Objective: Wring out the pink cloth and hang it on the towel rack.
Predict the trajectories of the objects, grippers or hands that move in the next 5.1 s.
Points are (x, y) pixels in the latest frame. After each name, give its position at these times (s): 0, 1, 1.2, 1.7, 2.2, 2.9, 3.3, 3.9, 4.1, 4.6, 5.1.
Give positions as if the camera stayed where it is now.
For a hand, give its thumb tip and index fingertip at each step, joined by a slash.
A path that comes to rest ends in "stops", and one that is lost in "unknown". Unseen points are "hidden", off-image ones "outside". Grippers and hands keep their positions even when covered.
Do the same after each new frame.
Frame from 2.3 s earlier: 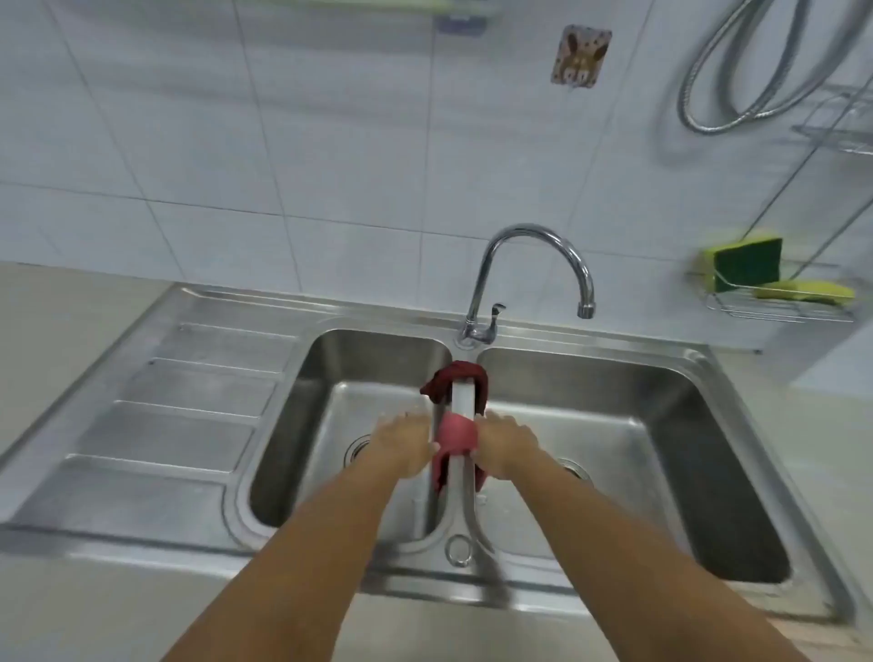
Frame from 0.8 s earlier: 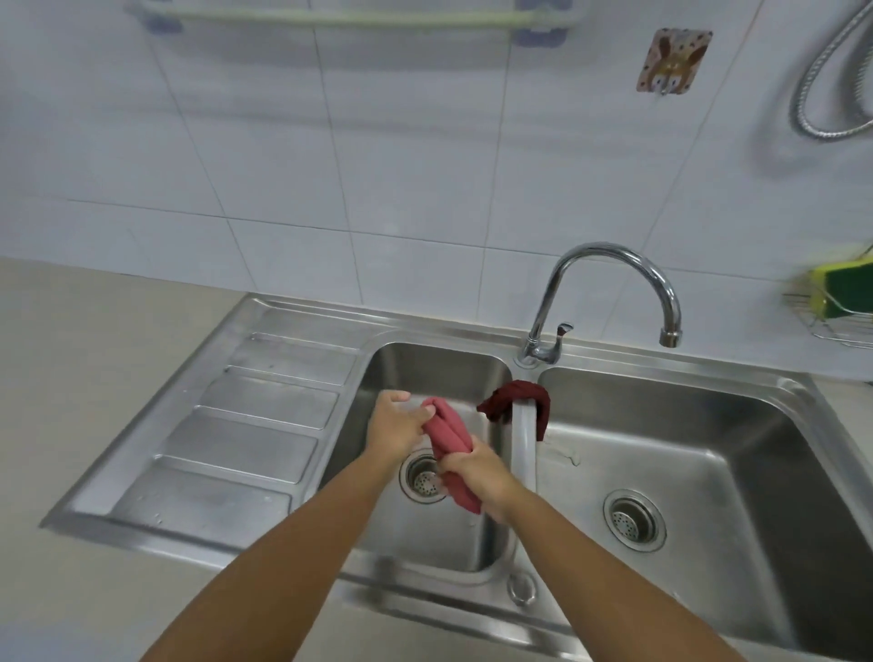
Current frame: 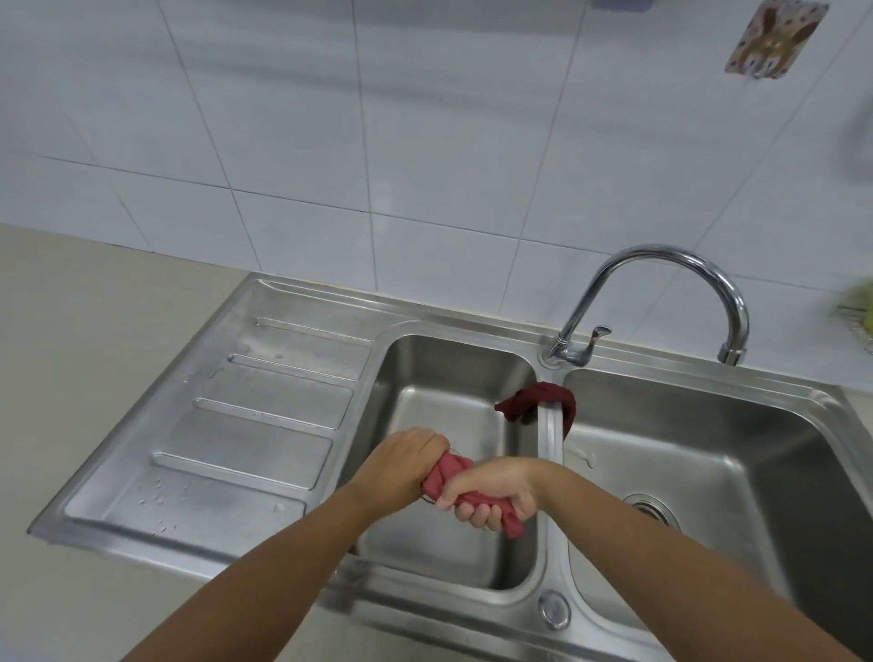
pink cloth: (458, 486) (444, 466) (465, 474) (458, 491) (447, 498) (452, 478) (456, 485) (476, 479) (470, 491) (479, 504) (485, 470)
left hand: (438, 467)/(437, 460) (431, 467)/(428, 432) (432, 480)/(432, 439) (442, 477)/(434, 477) (439, 501)/(431, 510) (423, 472)/(421, 468) (434, 481)/(423, 482) (455, 470)/(457, 463) (446, 462)/(458, 456) (491, 465)/(462, 471) (427, 451)/(414, 459)
right hand: (440, 508)/(451, 504) (436, 495)/(440, 489) (433, 485)/(442, 494) (437, 518)/(467, 511) (463, 488)/(469, 499) (455, 491)/(473, 505) (467, 488)/(480, 497) (489, 460)/(505, 492) (508, 438)/(503, 450) (505, 441)/(550, 463) (521, 420)/(523, 419)

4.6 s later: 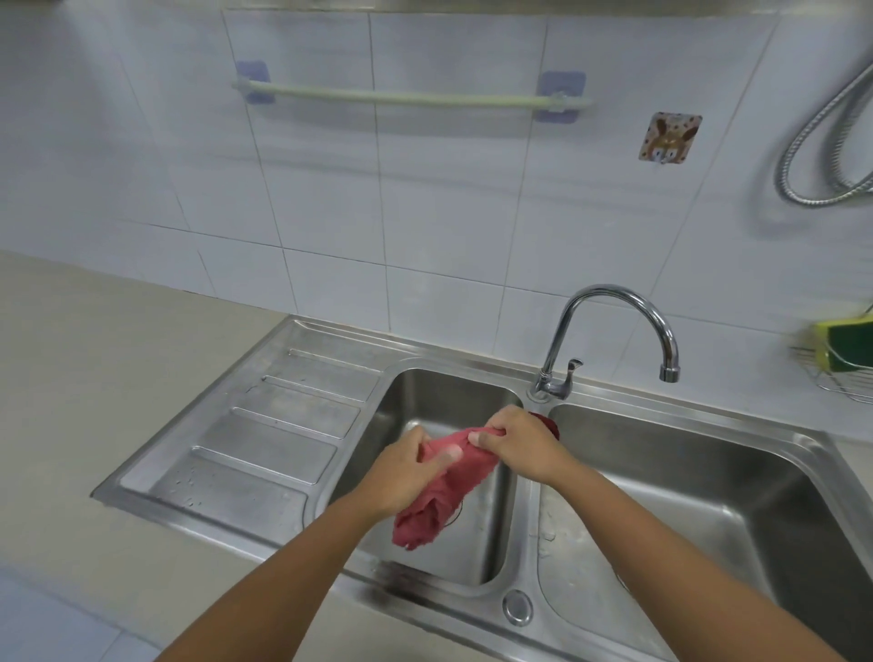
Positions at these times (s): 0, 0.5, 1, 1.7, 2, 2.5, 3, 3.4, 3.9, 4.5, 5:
pink cloth: (443, 485) (453, 460) (456, 495) (438, 306) (437, 470) (410, 335) (396, 402) (370, 354) (368, 378) (362, 210) (357, 137)
left hand: (455, 450)/(434, 461) (408, 445)/(396, 449) (411, 466)/(394, 465) (362, 337)/(369, 331) (356, 391)/(365, 403) (315, 303)/(331, 267) (313, 339)/(331, 343) (289, 323)/(313, 323) (309, 318)/(296, 320) (266, 127)/(278, 132) (292, 69)/(303, 62)
right hand: (469, 434)/(502, 449) (482, 415)/(486, 417) (505, 437)/(510, 427) (518, 312)/(496, 303) (513, 386)/(493, 388) (505, 296)/(482, 270) (482, 335)/(460, 334) (456, 331)/(446, 325) (433, 323)/(434, 319) (430, 146)/(436, 132) (387, 93)/(391, 88)

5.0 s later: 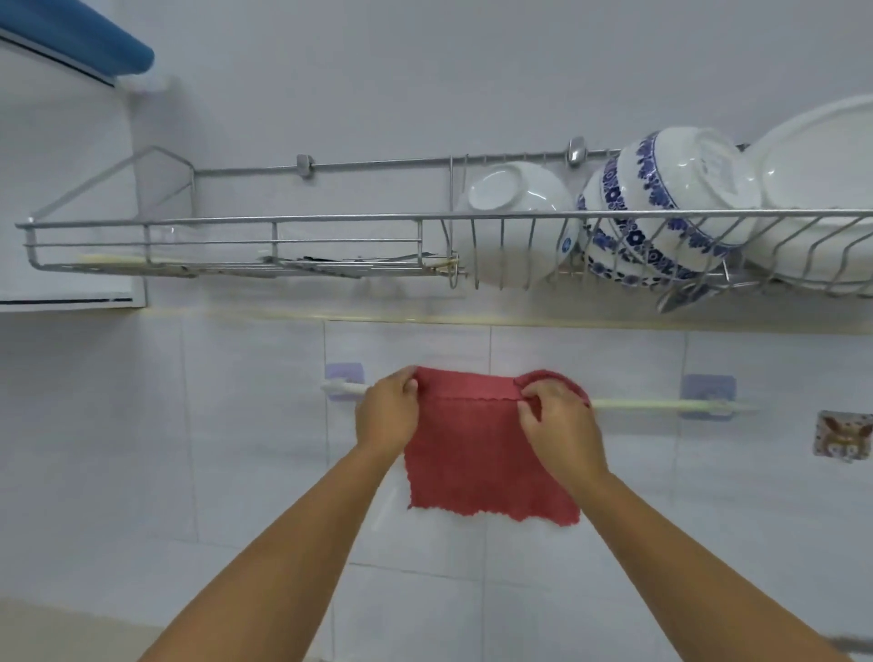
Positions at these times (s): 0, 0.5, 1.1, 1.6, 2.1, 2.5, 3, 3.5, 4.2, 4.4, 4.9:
pink cloth: (484, 444) (487, 457) (503, 454) (494, 442) (488, 438) (488, 434) (477, 436) (452, 429) (451, 429) (439, 425) (439, 425)
left hand: (408, 377)/(414, 365) (417, 385)/(410, 392) (422, 385)/(415, 381) (425, 404)/(404, 369) (418, 403)/(389, 362) (415, 405)/(387, 365) (422, 417)/(394, 381) (392, 412)/(368, 379) (389, 414)/(368, 384) (415, 478)/(395, 444) outside
right hand: (525, 400)/(523, 392) (527, 392)/(539, 393) (574, 393)/(582, 394) (562, 408)/(581, 398) (570, 417)/(591, 402) (573, 429)/(590, 401) (537, 429)/(557, 390) (507, 428)/(527, 389) (498, 436)/(517, 398) (519, 502)/(531, 461) outside

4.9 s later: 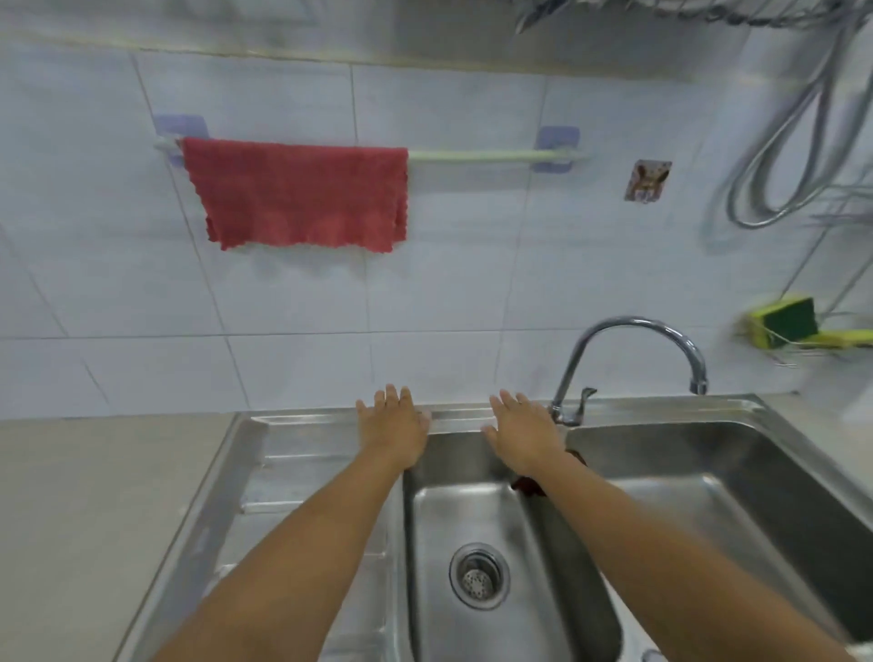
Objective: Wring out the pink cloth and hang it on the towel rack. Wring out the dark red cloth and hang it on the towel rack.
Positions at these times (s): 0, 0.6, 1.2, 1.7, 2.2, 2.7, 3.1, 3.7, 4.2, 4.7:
dark red cloth: (532, 483) (579, 454) (597, 485) (623, 500) (597, 469) (562, 549) (591, 583) (536, 559) (537, 566) (529, 544)
left hand: (423, 411)/(403, 385) (547, 480)/(531, 457) (579, 502)/(568, 485) (597, 496)/(581, 486) (553, 426)/(543, 421) (464, 541)/(475, 507) (497, 546)/(503, 532) (502, 578)/(493, 587) (469, 556)/(460, 525) (458, 554)/(437, 520)
right hand: (485, 423)/(494, 396) (587, 482)/(586, 462) (593, 501)/(590, 496) (599, 480)/(589, 490) (529, 491)/(527, 458) (512, 562)/(522, 560) (530, 600)/(545, 600) (525, 563)/(532, 563) (521, 596)/(507, 583) unknown

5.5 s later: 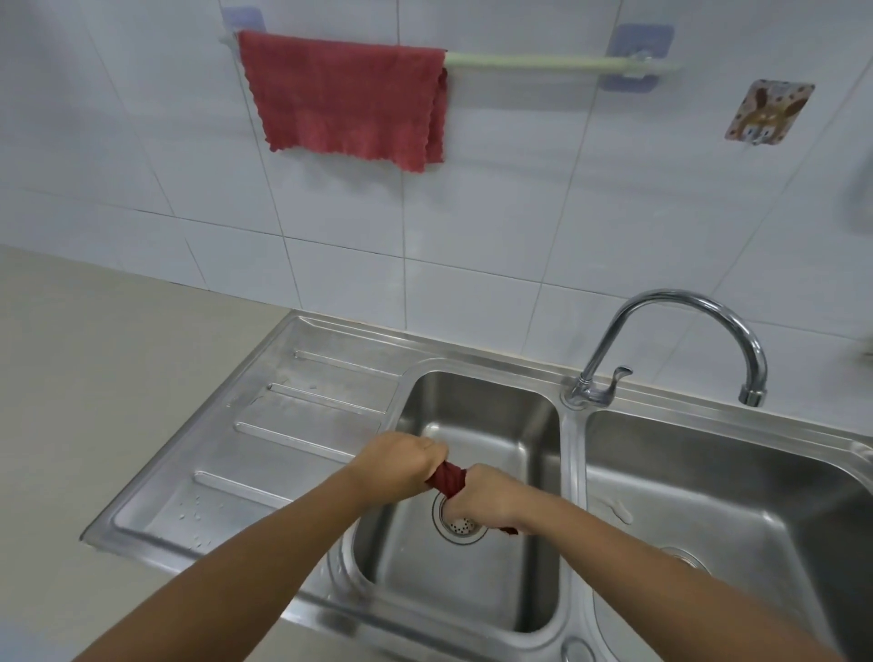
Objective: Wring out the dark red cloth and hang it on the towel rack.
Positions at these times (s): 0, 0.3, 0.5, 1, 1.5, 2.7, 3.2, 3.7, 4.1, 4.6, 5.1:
dark red cloth: (450, 479) (455, 458) (459, 459) (450, 466) (449, 476) (452, 494) (466, 493) (447, 505) (471, 511) (482, 510) (480, 497)
left hand: (437, 480)/(425, 467) (438, 464)/(422, 468) (451, 490)/(437, 482) (443, 486)/(428, 490) (441, 484)/(421, 488) (444, 462)/(436, 458) (471, 464)/(469, 445) (443, 423)/(443, 424) (431, 463)/(422, 456) (406, 453)/(413, 472) (430, 441)/(416, 441)
right hand: (450, 516)/(461, 512) (459, 463)/(470, 464) (461, 459)/(477, 457) (458, 470)/(465, 460) (455, 484)/(463, 474) (476, 447)/(473, 431) (470, 442)/(478, 445) (461, 499)/(464, 491) (476, 472)/(493, 474) (503, 463)/(495, 457) (508, 472)/(496, 452)

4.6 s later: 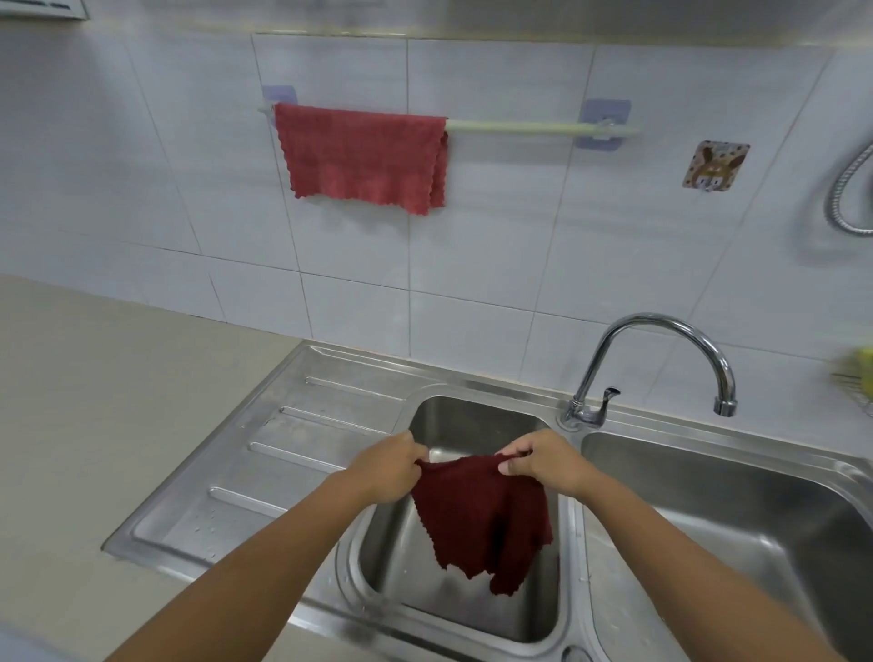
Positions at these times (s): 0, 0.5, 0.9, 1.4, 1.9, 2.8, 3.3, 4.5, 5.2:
dark red cloth: (483, 516) (481, 505) (461, 487) (445, 476) (395, 298) (364, 282) (393, 404) (411, 357) (480, 196)
left hand: (411, 463)/(418, 480) (433, 452)/(420, 452) (404, 447)/(416, 444) (387, 421)/(398, 422) (305, 249)/(318, 214) (262, 251)/(277, 214) (309, 322)/(332, 325) (343, 293)/(344, 298) (433, 109)/(427, 92)
right hand: (501, 472)/(493, 466) (506, 481)/(495, 464) (517, 450)/(505, 459) (510, 449)/(484, 449) (509, 259)/(484, 230) (480, 251)/(454, 216) (485, 332)/(454, 338) (502, 307)/(496, 304) (579, 97)/(572, 88)

